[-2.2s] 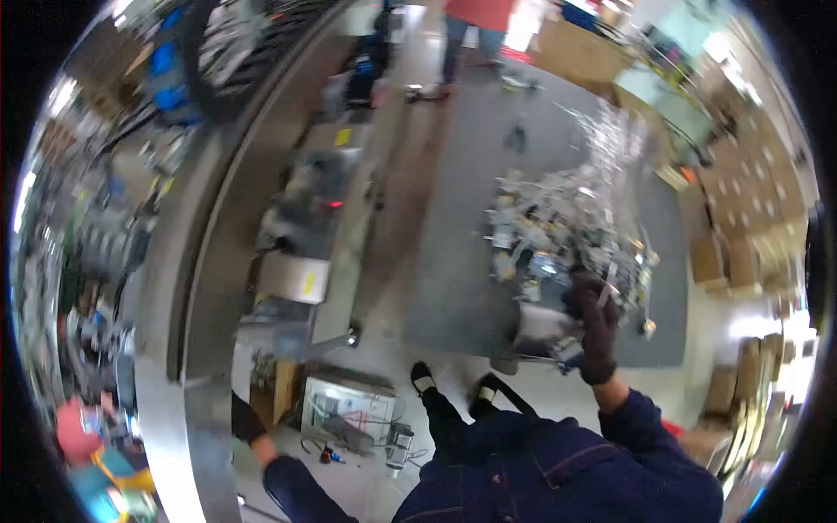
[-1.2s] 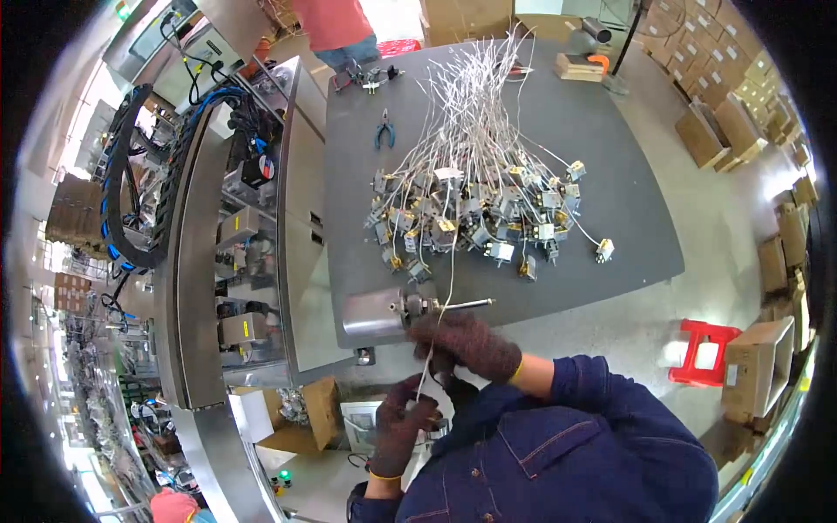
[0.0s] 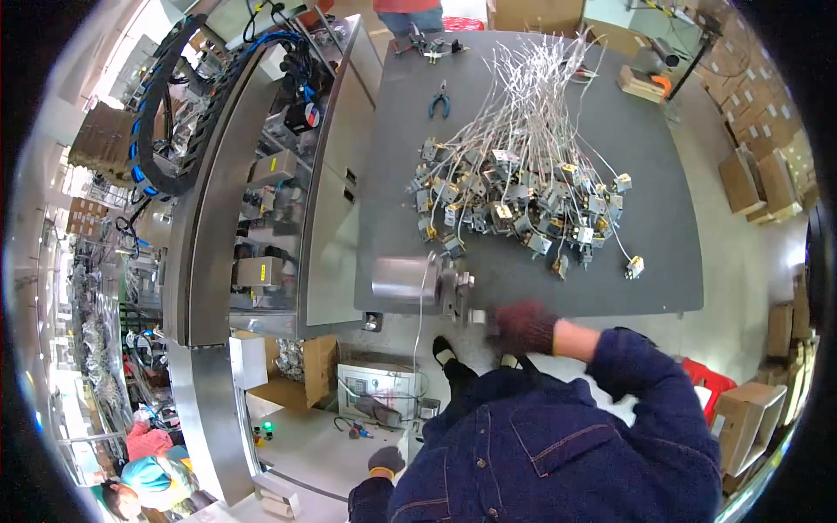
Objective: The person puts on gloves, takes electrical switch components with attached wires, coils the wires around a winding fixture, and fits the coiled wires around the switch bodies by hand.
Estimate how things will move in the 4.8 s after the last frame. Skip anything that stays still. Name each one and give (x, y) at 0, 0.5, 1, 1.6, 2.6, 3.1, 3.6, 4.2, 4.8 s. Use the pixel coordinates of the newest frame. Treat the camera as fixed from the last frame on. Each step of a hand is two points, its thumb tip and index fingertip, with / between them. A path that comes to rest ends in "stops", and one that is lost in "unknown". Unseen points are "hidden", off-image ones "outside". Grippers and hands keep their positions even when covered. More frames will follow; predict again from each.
metal switch with wire: hidden hidden (391, 313) (442, 380) (435, 361) (394, 375) hidden hidden hidden
metal switch with wire: (634, 267) (634, 267) (634, 267) (634, 267) (634, 267) (634, 267) (634, 267) (634, 267) (597, 306)
left hand: (401, 458)/(398, 454) (440, 339)/(438, 323) (408, 305)/(406, 296) (432, 369)/(430, 340) (432, 386)/(414, 348) (366, 378)/(376, 358) (256, 381)/(247, 382) (302, 353)/(281, 345) (433, 376)/(429, 356)
right hand: (497, 322)/(499, 306) (492, 303)/(492, 287) (493, 325)/(486, 304) (452, 377)/(439, 366) (453, 346)/(441, 330) (417, 359)/(398, 335) (376, 280)/(365, 268) (427, 264)/(417, 244) (598, 267)/(594, 280)

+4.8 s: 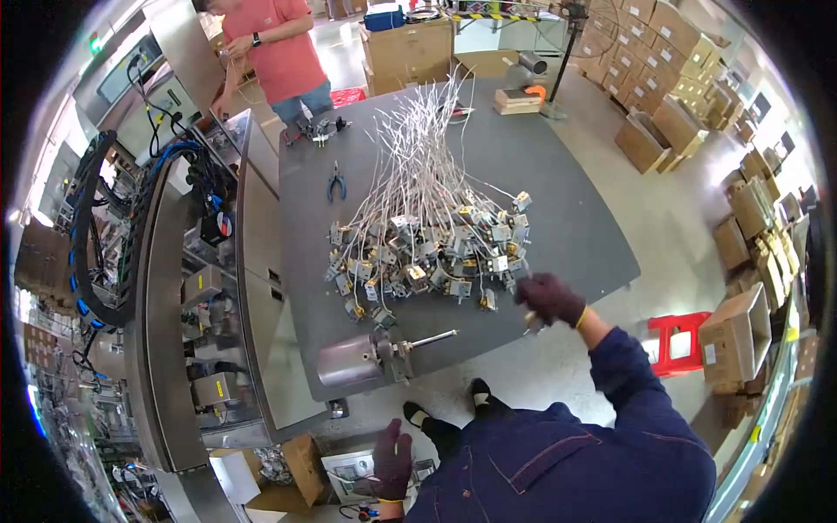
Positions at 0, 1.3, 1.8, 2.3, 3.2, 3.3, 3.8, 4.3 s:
metal switch with wire: (534, 320) hidden (401, 429) (399, 420) (391, 394) (392, 398) (424, 397) (376, 430)
left hand: (407, 439)/(396, 423) outside/(404, 519) (410, 431)/(402, 419) (371, 390)/(369, 376) (396, 409)/(375, 383) (395, 410)/(388, 388) (404, 406)/(408, 386) (348, 436)/(350, 415)
right hand: (519, 288)/(520, 300) (435, 344)/(424, 330) (422, 366)/(413, 349) (421, 314)/(423, 300) (401, 390)/(385, 375) (406, 389)/(388, 376) (431, 379)/(417, 365) (364, 408)/(349, 404)

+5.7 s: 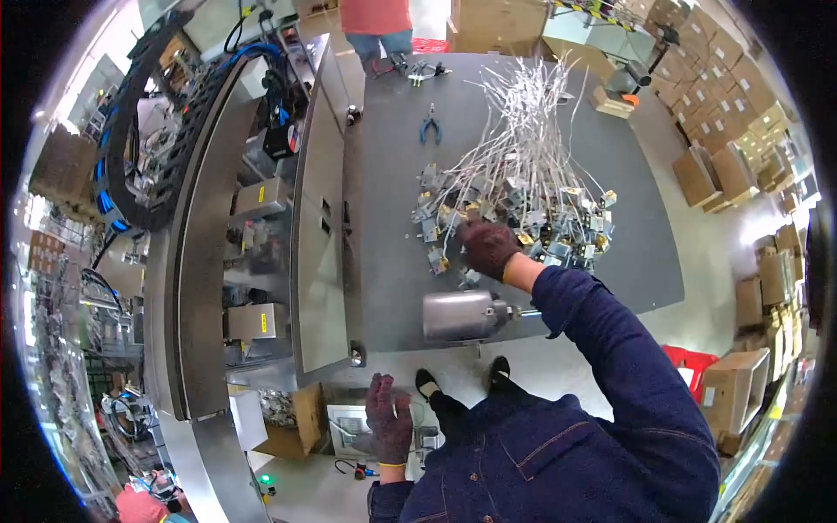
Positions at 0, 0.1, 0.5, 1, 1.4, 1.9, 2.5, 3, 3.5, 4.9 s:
metal winding drum with crank: (467, 315) (467, 315) (467, 315) (467, 315) (467, 315) (467, 315) (465, 316) (445, 305) (447, 309) (461, 316)
metal switch with wire: hidden hidden (507, 322) (531, 420) hidden hidden hidden hidden hidden (514, 386)
left hand: (403, 398)/(389, 381) (410, 393)/(397, 374) (484, 347)/(471, 315) (532, 428)/(523, 403) (442, 488)/(435, 481) (397, 504)/(390, 499) (399, 501)/(395, 496) (460, 436)/(457, 426) (467, 359)/(480, 341) (515, 400)/(505, 372)
right hand: (467, 249)/(466, 236) (469, 249)/(467, 237) (522, 342)/(523, 286) (536, 351)/(519, 365) (509, 355)/(500, 377) (486, 370)/(480, 401) (535, 335)/(524, 323) (528, 318)/(520, 305) (530, 276)/(533, 265) (524, 366)/(512, 351)

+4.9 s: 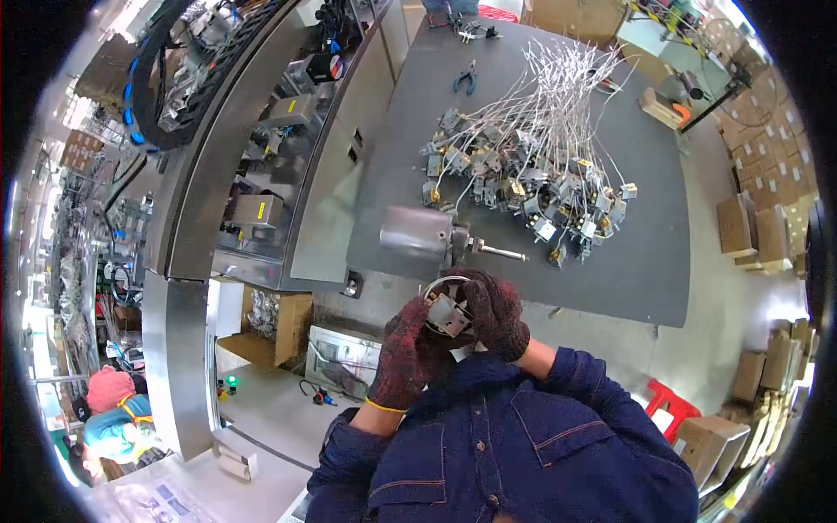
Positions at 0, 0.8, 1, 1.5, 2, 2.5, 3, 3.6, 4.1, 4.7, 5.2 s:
metal switch with wire: (447, 312) (388, 301) (380, 306) (356, 317) (244, 306) hidden hidden hidden hidden hidden hidden
metal switch with wire: (430, 194) (430, 194) (430, 194) (430, 194) (431, 194) (431, 194) (431, 195) (356, 263) (383, 413) (405, 361) (422, 320)
left hand: (437, 320)/(441, 293) (389, 314)/(392, 291) (386, 324)/(380, 293) (366, 327)/(358, 299) (252, 319)/(240, 311) (227, 307)/(206, 305) (349, 297)/(336, 274) (383, 261)/(374, 219) (377, 420)/(377, 412) (353, 421)/(349, 418) (428, 328)/(430, 313)
right hand: (467, 300)/(460, 280) (411, 302)/(402, 272) (400, 313)/(393, 289) (371, 324)/(361, 306) (363, 218)/(368, 211) (377, 213)/(379, 196) (438, 182)/(440, 180) (437, 227)/(435, 202) (422, 268)/(409, 276) (492, 282)/(493, 270) (496, 283)/(491, 260)

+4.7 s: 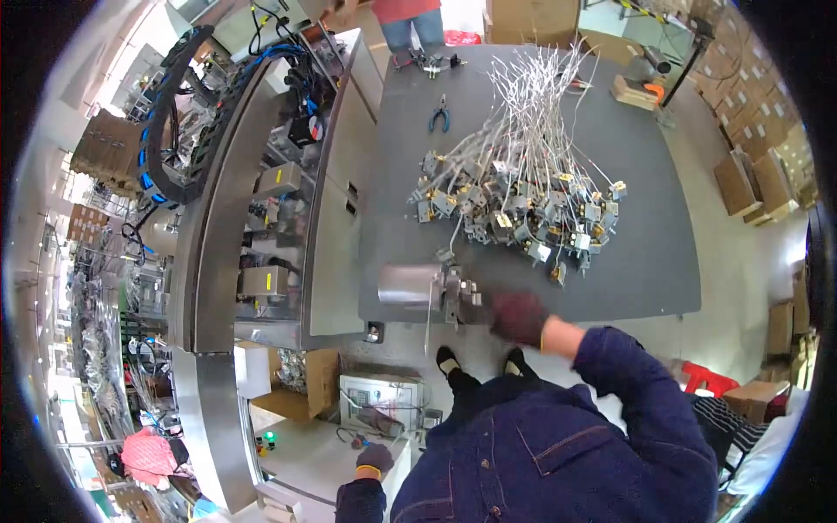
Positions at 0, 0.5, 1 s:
metal switch with wire: (426, 401) (436, 360) (421, 320)
left hand: (389, 461)/(386, 458) (443, 367)/(443, 353) (418, 314)/(417, 299)
right hand: (492, 318)/(492, 306) (493, 320)/(486, 299) (500, 274)/(510, 261)

